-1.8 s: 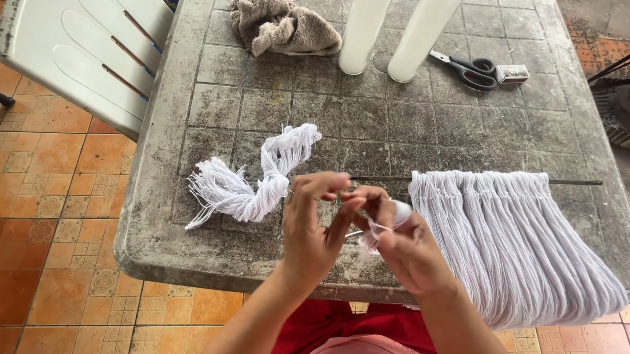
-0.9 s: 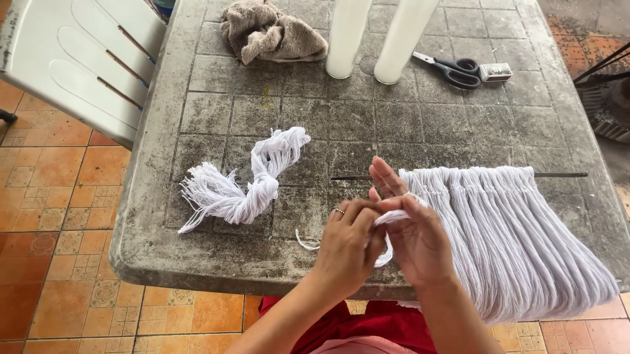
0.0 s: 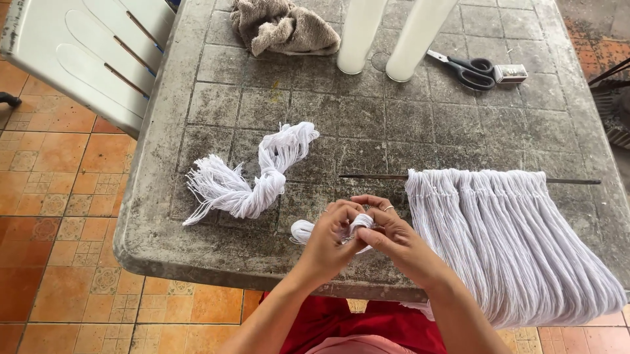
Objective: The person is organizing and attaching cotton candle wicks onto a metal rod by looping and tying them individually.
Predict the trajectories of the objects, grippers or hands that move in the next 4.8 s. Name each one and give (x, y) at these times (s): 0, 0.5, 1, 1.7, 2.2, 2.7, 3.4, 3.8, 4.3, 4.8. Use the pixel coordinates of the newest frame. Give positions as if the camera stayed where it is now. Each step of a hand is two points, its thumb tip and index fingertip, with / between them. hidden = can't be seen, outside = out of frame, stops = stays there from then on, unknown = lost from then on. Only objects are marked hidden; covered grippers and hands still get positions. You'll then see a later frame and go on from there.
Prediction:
small looped bunch of white wicks: (349, 229) (328, 214) (333, 211) (331, 210) (329, 211) (337, 217) (322, 218) (322, 218) (335, 206) (380, 212)
left hand: (373, 232)/(366, 228) (333, 200)/(326, 178) (337, 211)/(341, 209) (341, 185)/(327, 161) (330, 184)/(320, 158) (331, 193)/(333, 190) (324, 185)/(320, 176) (335, 178)/(335, 175) (368, 176)/(369, 168) (383, 188)/(392, 192)
right hand: (354, 231)/(350, 238) (343, 174)/(350, 176) (337, 177)/(346, 175) (333, 176)/(339, 181) (338, 181)/(344, 183) (337, 184)/(342, 184) (389, 178)/(388, 166) (448, 193)/(435, 172) (449, 189)/(443, 173) (449, 187)/(441, 172)

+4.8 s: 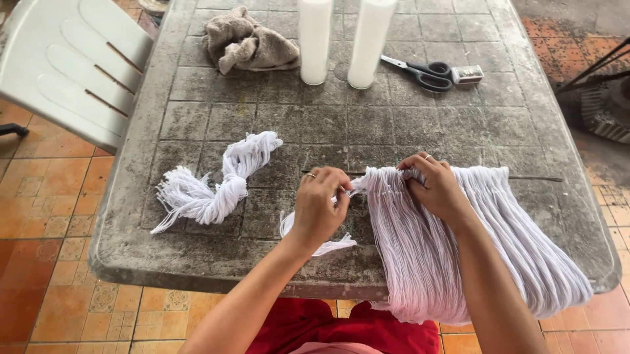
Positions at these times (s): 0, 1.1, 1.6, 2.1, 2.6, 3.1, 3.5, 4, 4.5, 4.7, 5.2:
knotted hank of white cotton wicks: (219, 191) (219, 191) (244, 191) (252, 192) (246, 199) (247, 204) (245, 204) (247, 205) (245, 207) (245, 207) (257, 210)
single white wick strand: hidden hidden hidden hidden hidden hidden hidden hidden hidden (322, 192) (354, 200)
left hand: (342, 189)/(349, 192) (293, 217)/(286, 186) (287, 182)/(295, 172) (291, 179)/(294, 176) (310, 198)/(308, 192) (317, 199)/(312, 195) (310, 192)/(304, 197) (303, 190)/(308, 191) (304, 183)/(303, 188) (303, 182)/(303, 186) (308, 205)/(328, 184)
right hand: (409, 185)/(399, 171) (403, 176)/(394, 148) (316, 203)/(327, 155) (350, 201)/(345, 192) (322, 201)/(327, 203) (337, 201)/(331, 192) (332, 198)/(329, 186) (329, 192)/(327, 192) (326, 191)/(324, 190) (324, 194)/(325, 193) (381, 206)/(379, 205)

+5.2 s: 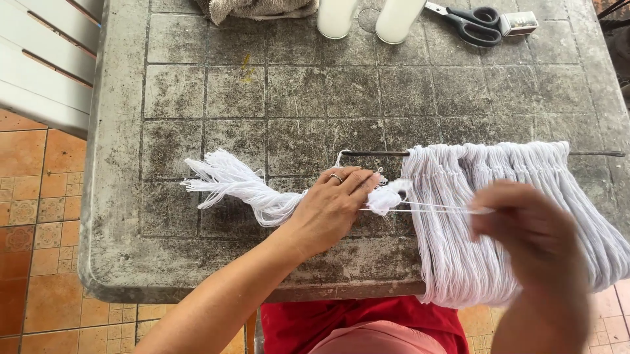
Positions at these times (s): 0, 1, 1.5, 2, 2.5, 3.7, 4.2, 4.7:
single white wick strand: (438, 207) (459, 243) (432, 211) (417, 218) (416, 221) (445, 209) (442, 211) (438, 198)
left hand: (351, 199)/(378, 175) (447, 254)/(468, 259) (314, 253)/(322, 230) (313, 241)/(305, 241) (318, 233)/(310, 223) (390, 227)/(387, 226) (377, 234)/(377, 223) (285, 230)/(294, 213)
right hand: (482, 219)/(478, 217) (470, 234)/(478, 221) (540, 166)/(548, 154) (350, 248)/(349, 230) (359, 246)/(365, 243) (387, 212)/(377, 207) (386, 211)/(376, 210) (613, 155)/(615, 169)

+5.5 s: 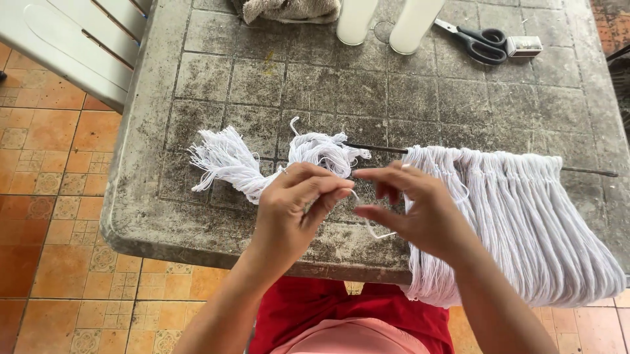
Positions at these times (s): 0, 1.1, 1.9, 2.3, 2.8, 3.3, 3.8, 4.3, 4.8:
single white wick strand: (369, 221) (336, 216) (338, 207) (382, 205) (383, 208) (386, 201) (373, 212) (382, 198) (385, 209)
left hand: (344, 195)/(349, 182) (346, 240)/(351, 242) (362, 201)/(366, 198) (391, 219)/(378, 205) (392, 207)/(378, 201) (377, 193)/(385, 197) (373, 193)/(371, 197) (351, 185)/(357, 195) (365, 200)/(360, 209)
right hand: (362, 219)/(355, 177) (320, 208)/(316, 201) (370, 205)/(374, 202) (385, 198)/(406, 186) (381, 201)/(398, 184) (394, 204)/(403, 188) (383, 198)/(369, 207) (390, 193)/(382, 205) (374, 202)/(377, 207)

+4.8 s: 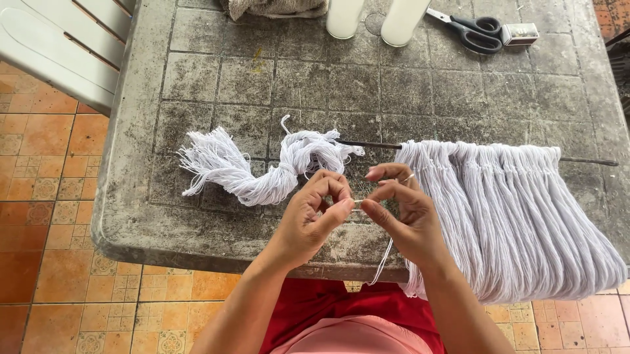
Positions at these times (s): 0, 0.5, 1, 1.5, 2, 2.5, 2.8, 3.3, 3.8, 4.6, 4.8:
knotted hank of white cotton wicks: (271, 173) (271, 173) (271, 173) (271, 173) (271, 173) (261, 175) (269, 167) (247, 147) stops
single white wick strand: (374, 211) (368, 208) (390, 200) (380, 211) (376, 221) (385, 253) (379, 266) (445, 239) (521, 164) (368, 198) (357, 198)
single white wick strand: hidden hidden hidden hidden hidden (330, 178) (371, 187) (393, 243) (391, 194) (400, 199) (385, 195)
left hand: (352, 203)/(347, 212) (350, 185)/(347, 191) (381, 216)/(373, 219) (382, 205)/(373, 186) (362, 197)/(354, 173) (328, 178)/(330, 175) (295, 179)/(302, 154) (349, 190)/(375, 165) (331, 210)/(347, 187) (300, 214)/(293, 216) (287, 186)/(278, 182)
right hand: (362, 204)/(366, 209) (370, 207)/(369, 212) (431, 170)/(396, 158) (398, 188)/(360, 175) (391, 185)/(372, 180) (329, 191)/(324, 182) (409, 207)/(410, 221) (393, 261)/(415, 267) (465, 162)/(483, 156) (345, 216)/(344, 212) (336, 203)/(337, 213)

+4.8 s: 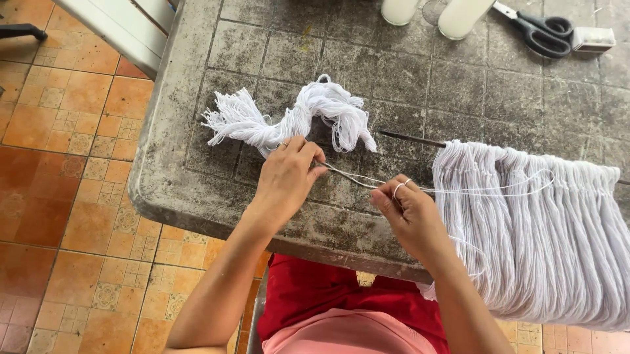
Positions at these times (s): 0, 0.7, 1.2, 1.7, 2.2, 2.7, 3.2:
single white wick strand: (399, 190) (427, 188) (427, 189) outside (450, 183) (447, 175) (449, 217)
single white wick strand: (428, 191) (462, 189) (461, 188) (447, 158) (409, 188) (406, 184) (386, 196)
left hand: (325, 169)/(317, 165) (372, 173)/(380, 143) (397, 181)/(398, 175) (318, 167)/(325, 165) (406, 182)/(411, 183) (402, 180)/(407, 181) (418, 221)/(416, 211)
right hand: (377, 191)/(375, 202) (381, 196)/(384, 192) (379, 199)/(384, 198) (585, 159)/(586, 170) (407, 192)/(405, 191) (404, 198)/(401, 174) (407, 234)/(400, 223)

